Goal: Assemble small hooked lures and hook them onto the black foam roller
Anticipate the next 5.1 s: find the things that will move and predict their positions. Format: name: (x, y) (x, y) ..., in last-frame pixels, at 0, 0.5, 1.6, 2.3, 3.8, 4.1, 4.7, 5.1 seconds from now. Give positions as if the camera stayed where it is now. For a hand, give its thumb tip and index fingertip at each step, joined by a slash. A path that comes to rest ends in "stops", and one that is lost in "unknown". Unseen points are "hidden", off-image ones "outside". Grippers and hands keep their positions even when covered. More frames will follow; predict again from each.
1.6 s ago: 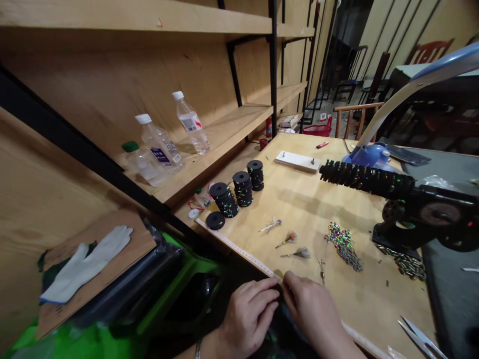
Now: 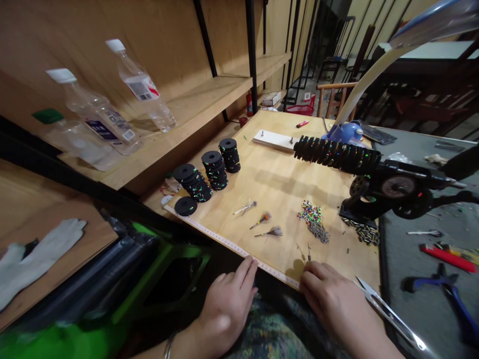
small beaded lure on thin line: (308, 254) (308, 254) (288, 265) (282, 269) (279, 268) (294, 262) (297, 263) (298, 264)
left hand: (253, 283)/(257, 263) (288, 288)/(297, 279) (264, 266)/(260, 271) (271, 268)/(268, 273) (272, 268)/(269, 272) (269, 261)/(265, 265) (295, 271)/(304, 271) (300, 271)/(297, 267)
right hand: (305, 281)/(307, 293) (306, 279)/(303, 290) (298, 267)/(294, 275) (289, 265)/(288, 275) (287, 267)/(287, 277) (301, 262)/(296, 269) (302, 265)/(284, 238) (302, 259)/(302, 271)

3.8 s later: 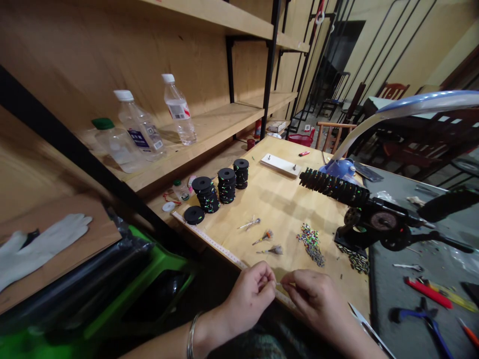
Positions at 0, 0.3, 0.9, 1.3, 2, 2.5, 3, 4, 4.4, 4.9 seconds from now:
small beaded lure on thin line: (280, 284) (294, 279) (297, 280) (298, 281) (306, 270) (304, 277) (305, 274) stops
left hand: (274, 283)/(271, 287) (272, 276)/(268, 280) (297, 286)/(304, 287) (300, 287)/(297, 284) (294, 284)/(286, 283) (308, 282)/(299, 283) (295, 284)/(291, 289) (302, 280)/(296, 285) (311, 275)/(302, 279) (307, 275)/(303, 279)
right hand: (288, 283)/(286, 294) (300, 280)/(296, 287) (302, 281)/(287, 255) (302, 277)/(301, 288) (308, 266)/(312, 277) (305, 272)/(311, 283) (310, 270)/(315, 280) (308, 266)/(317, 279) (304, 267)/(313, 279) (306, 263)/(315, 277)

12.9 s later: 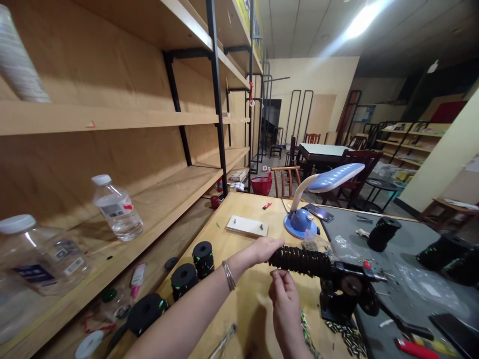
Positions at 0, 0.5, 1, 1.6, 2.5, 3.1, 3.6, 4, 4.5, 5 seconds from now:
black winder crank handle: (408, 326) (410, 319) (412, 313) (412, 321) (399, 291) stops
left hand: (285, 239)/(278, 254) (283, 242)/(281, 249) (280, 243)/(277, 243) (281, 264)/(283, 246) (280, 239)/(274, 255) (280, 270)/(277, 273) (279, 275)/(275, 279) stops
right hand: (275, 271)/(273, 277) (278, 273)/(274, 279) (277, 272)/(275, 277) (278, 281)/(276, 288) (277, 272)/(275, 279) (275, 276)/(270, 278) outside outside (314, 340)/(311, 343) (316, 340)/(313, 342)

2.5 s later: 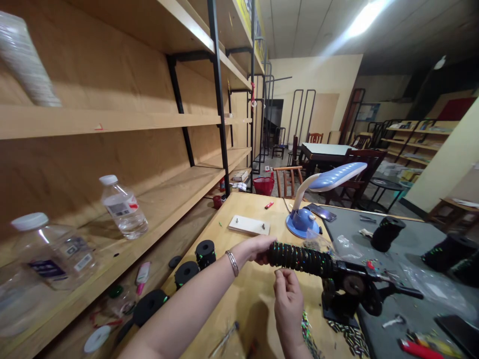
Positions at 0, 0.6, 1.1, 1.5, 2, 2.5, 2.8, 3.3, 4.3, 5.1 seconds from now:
small metal lure fitting: hidden hidden hidden hidden hidden hidden (314, 339) (301, 299) (280, 268) (278, 267)
left hand: (281, 238)/(276, 254) (282, 268)/(278, 271) (280, 273)/(276, 277) (279, 271)/(276, 276) stops
right hand: (278, 270)/(277, 277) (276, 274)/(272, 276) outside outside (315, 339)/(313, 341) (318, 339)/(315, 340) (321, 337)/(319, 344) (303, 301)/(301, 306) (283, 268)/(284, 268) (281, 266)/(283, 265)

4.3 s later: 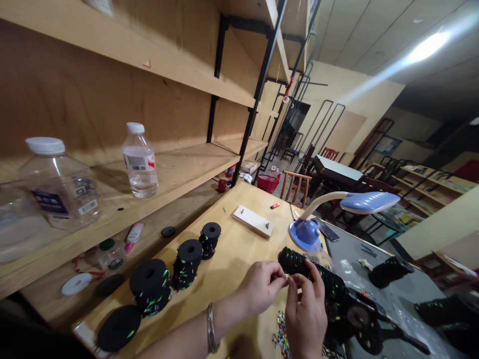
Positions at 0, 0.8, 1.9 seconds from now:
right hand: (293, 279)/(290, 279) (292, 277)/(290, 276) (302, 276)/(296, 262)

